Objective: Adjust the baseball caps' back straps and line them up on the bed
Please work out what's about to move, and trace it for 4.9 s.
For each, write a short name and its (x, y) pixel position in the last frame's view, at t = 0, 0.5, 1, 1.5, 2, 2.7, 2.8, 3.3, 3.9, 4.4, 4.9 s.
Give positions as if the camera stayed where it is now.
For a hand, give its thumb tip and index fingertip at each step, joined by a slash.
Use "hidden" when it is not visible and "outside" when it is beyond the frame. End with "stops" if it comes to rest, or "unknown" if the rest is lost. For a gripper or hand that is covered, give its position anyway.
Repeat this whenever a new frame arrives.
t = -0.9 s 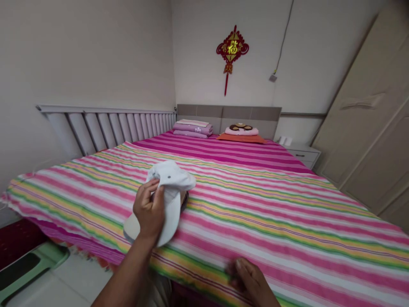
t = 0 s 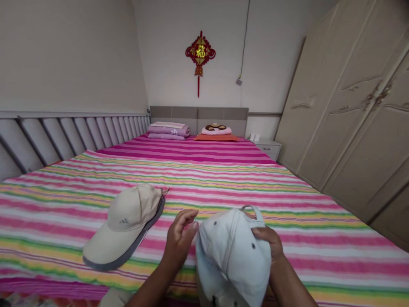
pale blue baseball cap: (233, 260) (251, 283) (243, 291) (224, 297) (231, 302) outside outside (226, 306) outside outside outside
left hand: (195, 225)/(200, 217) (221, 244)/(223, 239) (228, 240)/(224, 241) (225, 234)/(222, 226) (234, 249)/(231, 243) (227, 239)/(229, 232) (227, 238)/(229, 232) (228, 245)/(228, 231) (225, 250)/(226, 237) (226, 253)/(228, 239) (230, 256)/(234, 236)
right hand: (251, 232)/(236, 218) (284, 256)/(267, 256) (295, 256)/(280, 260) (283, 249)/(274, 255) (238, 247)/(245, 256) (252, 236)/(258, 252) (251, 238)/(257, 254) (246, 236)/(251, 253) (237, 241)/(242, 257) (234, 243)/(239, 258) (234, 244)/(239, 258)

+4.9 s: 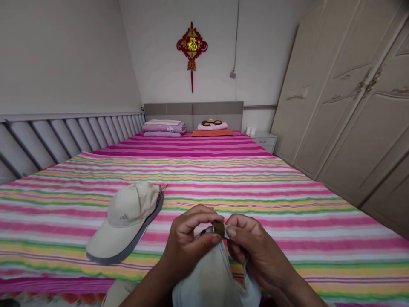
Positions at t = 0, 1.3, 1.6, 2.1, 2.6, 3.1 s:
pale blue baseball cap: (212, 278) (206, 278) (206, 277) (204, 278) (202, 280) (200, 291)
left hand: (221, 238)/(225, 220) (211, 233)/(214, 220) (210, 233)/(213, 219) (207, 230)/(211, 217) (186, 215)/(213, 214) (206, 245)/(207, 251)
right hand: (226, 227)/(231, 240) (219, 228)/(223, 241) (221, 221)/(219, 246) (217, 226)/(224, 239) (218, 228)/(224, 239) (215, 236)/(225, 246)

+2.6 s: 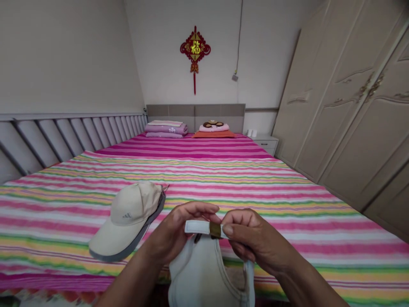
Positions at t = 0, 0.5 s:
pale blue baseball cap: (207, 275) (204, 286)
left hand: (191, 212)/(217, 212) (210, 243)/(210, 248)

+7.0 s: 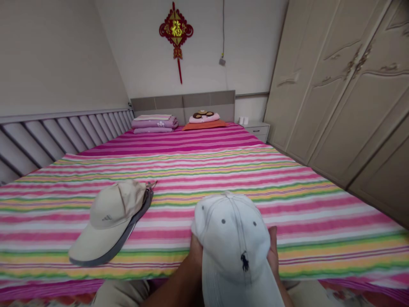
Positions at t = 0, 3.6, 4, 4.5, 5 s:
pale blue baseball cap: (235, 251) (259, 241) (264, 233) (281, 201) (285, 194)
right hand: (268, 223)/(240, 216) (303, 258)/(278, 252) (303, 274)/(282, 244) (304, 227)/(294, 214) (301, 217)/(299, 215)

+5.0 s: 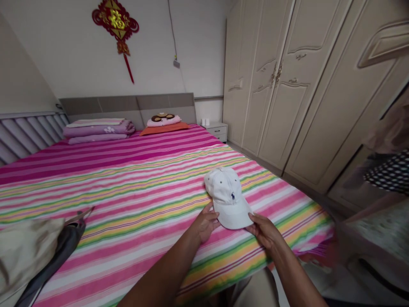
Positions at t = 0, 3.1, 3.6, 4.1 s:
pale blue baseball cap: (228, 197) (220, 208) stops
beige baseball cap: (23, 258) outside (75, 245) outside
left hand: (221, 214)/(217, 200) outside outside/(61, 285) outside

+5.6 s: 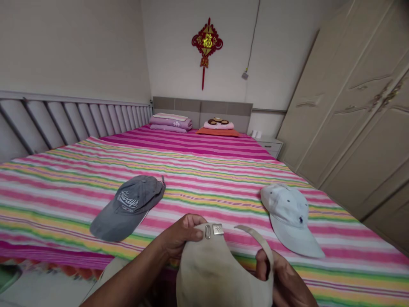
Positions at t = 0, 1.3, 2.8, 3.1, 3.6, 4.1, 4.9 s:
beige baseball cap: (219, 275) outside outside outside outside outside outside
left hand: (201, 235)/(208, 233) (218, 258)/(217, 245) (221, 282)/(226, 254) (224, 273)/(229, 252) (230, 277)/(238, 256) (228, 273)/(233, 255) (227, 278)/(231, 259)
right hand: (277, 267)/(261, 261) (238, 257)/(247, 274) (236, 259)/(244, 275) (236, 257)/(243, 272) (239, 262)/(245, 279) (240, 264)/(244, 275) (238, 267)/(240, 281)

